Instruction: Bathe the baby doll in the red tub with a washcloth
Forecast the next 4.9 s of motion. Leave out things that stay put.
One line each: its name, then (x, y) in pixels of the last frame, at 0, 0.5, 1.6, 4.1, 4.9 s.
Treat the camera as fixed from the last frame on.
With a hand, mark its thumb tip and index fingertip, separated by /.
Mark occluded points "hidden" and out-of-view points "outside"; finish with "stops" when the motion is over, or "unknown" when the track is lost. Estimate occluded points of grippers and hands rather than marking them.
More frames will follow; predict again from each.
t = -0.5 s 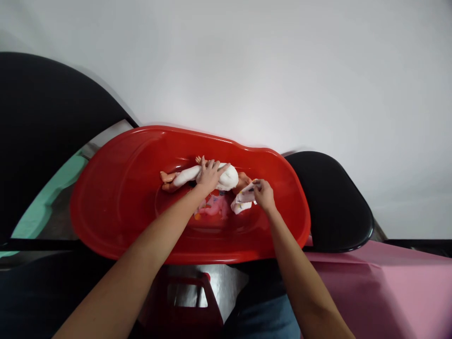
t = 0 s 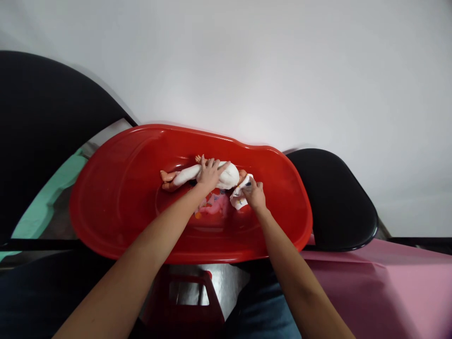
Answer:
white patterned washcloth: (242, 192) (250, 182) (247, 187) (235, 184) (250, 180)
right hand: (243, 189)/(249, 177) (257, 178)/(261, 170) (252, 181)/(256, 173) (240, 180)/(239, 184) (252, 183)/(252, 179)

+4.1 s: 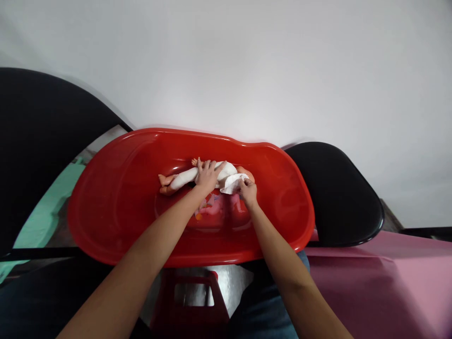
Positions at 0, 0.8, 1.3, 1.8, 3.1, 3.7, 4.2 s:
white patterned washcloth: (234, 184) (250, 178) (245, 179) (240, 181) hidden (216, 200) (215, 201)
left hand: (218, 177)/(225, 161) (218, 180)/(225, 161) (218, 180)/(225, 161) (219, 180)/(224, 161) (217, 174)/(225, 161) (221, 186)/(225, 162) (216, 179)/(225, 161)
right hand: (239, 178)/(238, 183) (252, 182)/(251, 178) unknown

